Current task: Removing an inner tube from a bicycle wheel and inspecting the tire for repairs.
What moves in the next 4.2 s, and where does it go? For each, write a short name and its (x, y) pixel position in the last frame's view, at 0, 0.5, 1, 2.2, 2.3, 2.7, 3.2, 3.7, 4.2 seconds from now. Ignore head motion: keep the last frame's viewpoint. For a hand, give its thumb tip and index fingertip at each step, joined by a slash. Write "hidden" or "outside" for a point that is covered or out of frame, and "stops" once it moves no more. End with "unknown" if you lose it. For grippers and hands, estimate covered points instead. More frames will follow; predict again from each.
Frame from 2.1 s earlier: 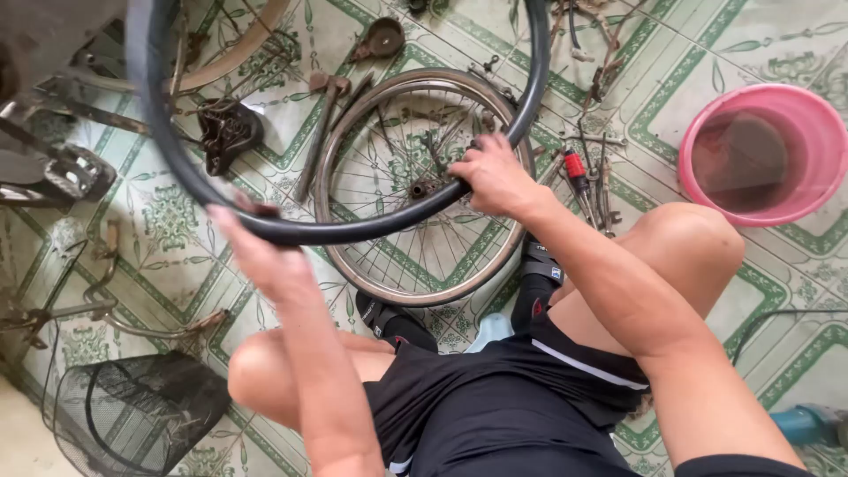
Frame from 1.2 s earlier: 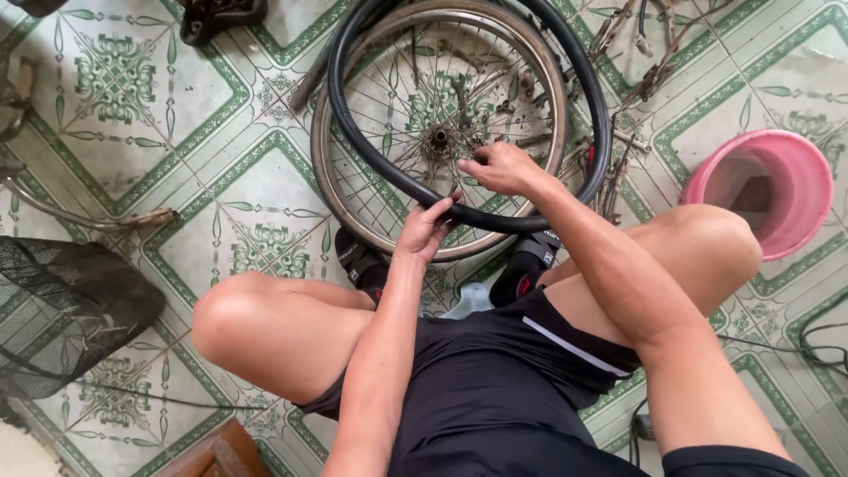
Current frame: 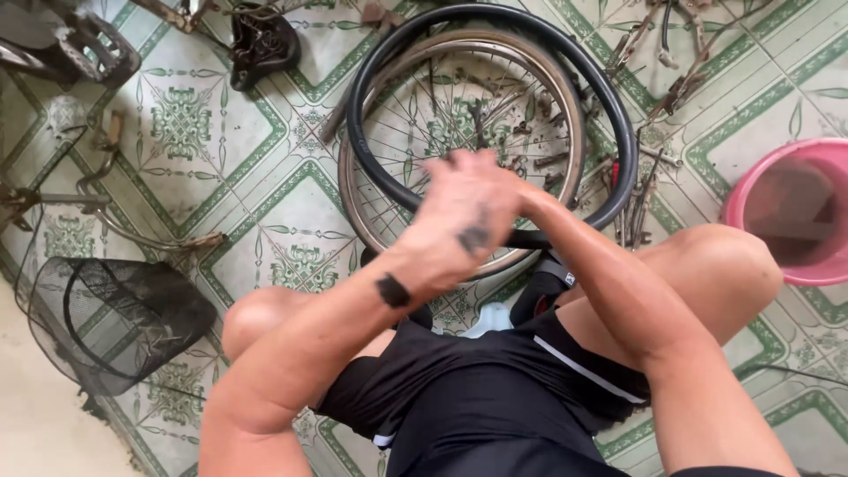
black rubber inner tube: (490, 125) (476, 128) (501, 112) (468, 110) (451, 106) (460, 138) (460, 131) (460, 135) (465, 144)
left hand: (496, 209)/(487, 195) (797, 356)/(769, 285) unknown
right hand: (460, 200)/(461, 190) (455, 198)/(470, 205) (475, 189)/(491, 196) (467, 173)/(477, 184) (461, 174)/(474, 185) (461, 193)/(472, 202) (455, 190)/(468, 207) (454, 196)/(465, 211) (441, 202)/(455, 176)

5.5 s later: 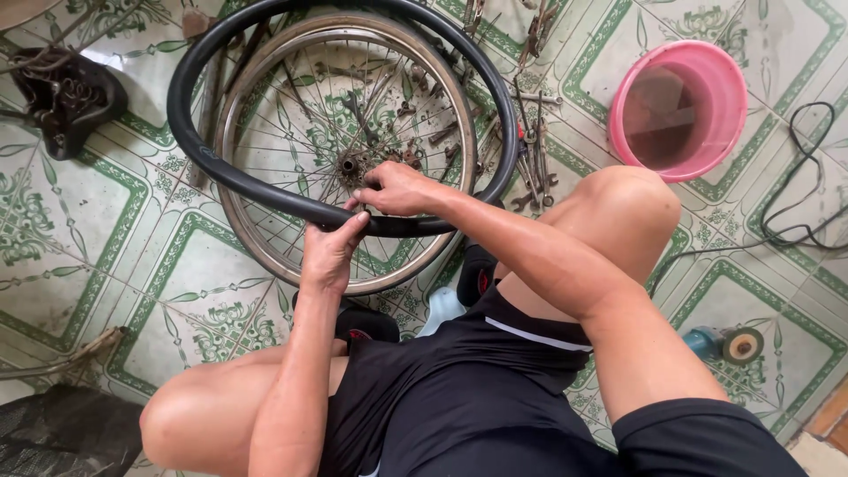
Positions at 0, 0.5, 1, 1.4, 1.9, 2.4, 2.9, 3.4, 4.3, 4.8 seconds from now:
black rubber inner tube: (344, 113) (338, 120) (351, 124) (345, 123) (349, 132) (357, 130) (361, 127) (360, 135) (349, 135) (349, 132)
left hand: (362, 216)/(342, 204) (362, 218)/(341, 199) (369, 215)/(350, 203) (369, 215)/(350, 201) (372, 215)/(353, 196) (374, 210)/(353, 194) (384, 210)/(364, 195) (387, 215)/(374, 196) (379, 220)/(353, 202) (379, 218)/(357, 201)
right hand: (358, 194)/(371, 194) (349, 190)/(359, 196) (363, 194)/(370, 201) (362, 194)/(369, 198) (363, 192)/(365, 191) (368, 189)/(368, 188) (376, 187)/(375, 184) (382, 194)/(379, 188) (374, 196)/(371, 192) (371, 194)/(372, 193)

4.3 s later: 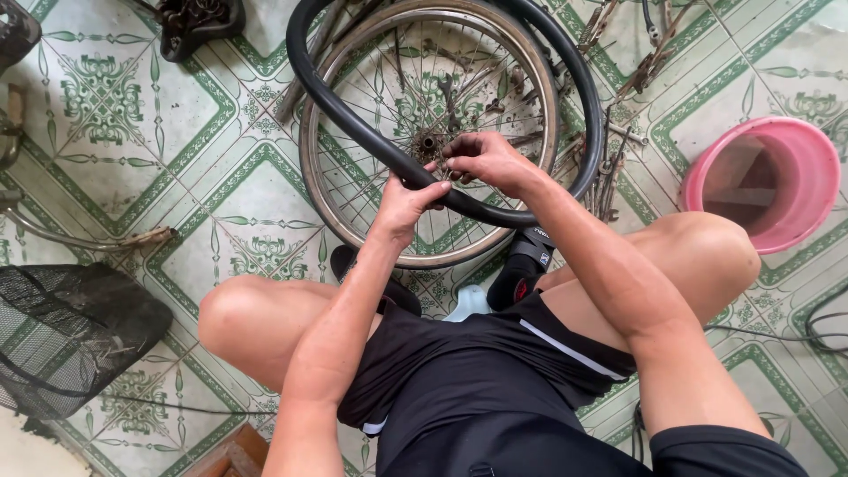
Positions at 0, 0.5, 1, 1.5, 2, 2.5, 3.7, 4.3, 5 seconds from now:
black rubber inner tube: (445, 98) (446, 95) (447, 95) (450, 95) (453, 93) (455, 81) (456, 84) (456, 96) (460, 96)
left hand: (446, 185)/(424, 163) (446, 183)/(428, 163) (447, 182)/(431, 163) (445, 182)/(427, 163) (442, 182)/(440, 169) (436, 180)/(412, 155) (432, 182)/(404, 153) (431, 183)/(407, 157) (437, 182)/(413, 157)
right hand: (447, 162)/(444, 158) (446, 159)/(445, 160) (446, 159)/(446, 163) (467, 143)/(460, 142) (455, 160)/(449, 163) (449, 162)/(446, 166) (445, 170)/(445, 174) stops

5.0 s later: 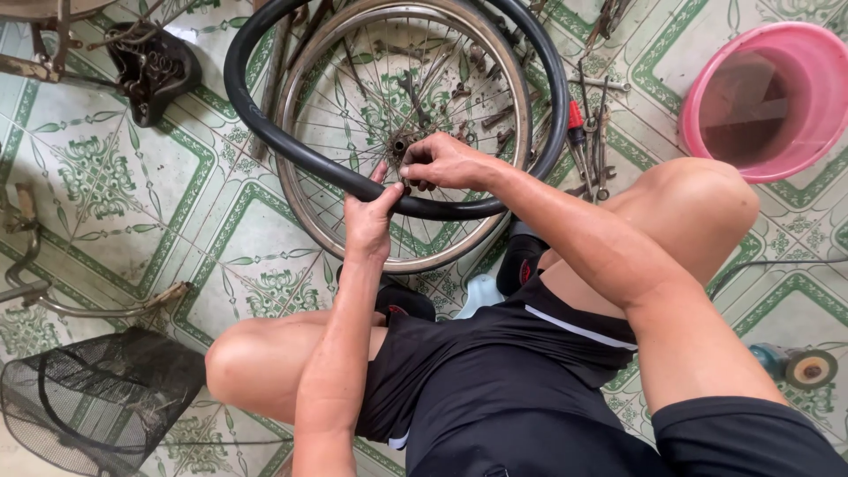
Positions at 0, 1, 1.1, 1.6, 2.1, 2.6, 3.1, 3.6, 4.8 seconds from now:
right hand: (402, 172)/(405, 179) (402, 172)/(404, 177) (402, 171)/(405, 177) (402, 172)/(404, 177) (402, 171)/(404, 176) (405, 170)/(405, 175) (405, 168)/(406, 173) (405, 168)/(406, 174) (417, 147)/(418, 153)

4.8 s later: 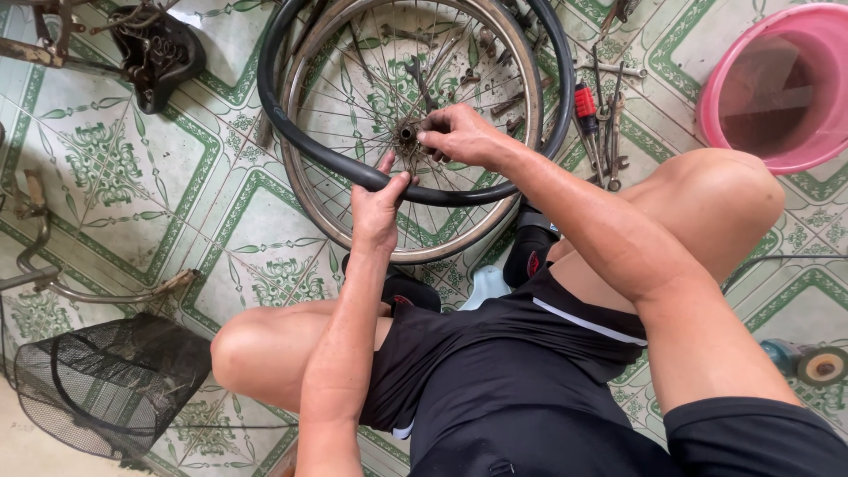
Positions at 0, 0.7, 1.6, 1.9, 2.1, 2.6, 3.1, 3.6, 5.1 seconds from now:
black rubber inner tube: (415, 82) (408, 78) (419, 82) (424, 81) (421, 75) (414, 63) (410, 51) (346, 104) (36, 290)
left hand: (403, 175)/(385, 161) (364, 148)/(365, 149) (330, 149)/(331, 144) (331, 149)/(338, 145) (333, 147)/(339, 143) (349, 147)/(353, 135) (218, 146)/(202, 105) outside outside
right hand: (420, 135)/(420, 142) (599, 107)/(601, 107) (565, 139)/(571, 135) (569, 138)/(576, 134) (570, 130)/(584, 124) (553, 72)/(559, 72) outside outside (479, 130)/(471, 95)

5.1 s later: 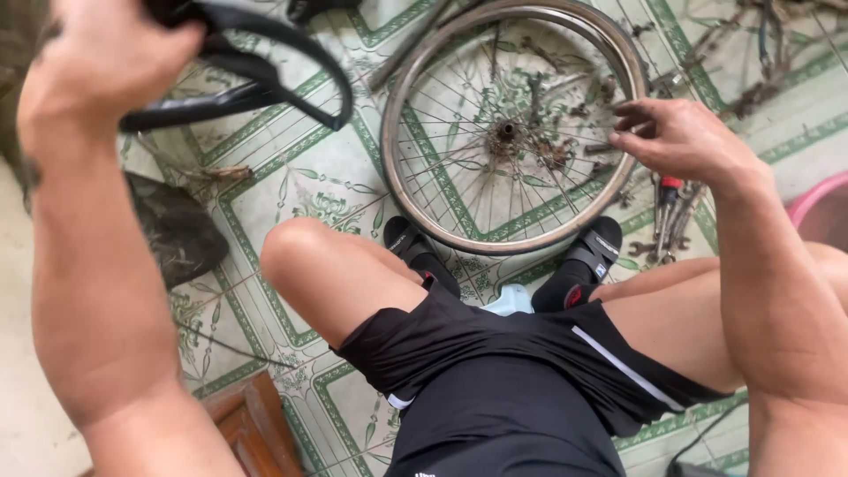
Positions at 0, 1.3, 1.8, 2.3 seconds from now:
black rubber inner tube: (232, 73) (328, 175) stops
spoked bicycle wheel with tire: (511, 129) (525, 135) (528, 128) (539, 113)
left hand: (187, 30)/(175, 19) (328, 125)/(294, 80) (538, 260)/(535, 211) (538, 240)/(545, 207)
right hand: (616, 140)/(619, 113) (611, 184)/(621, 196) (615, 176)/(619, 187) (622, 136)/(640, 148)

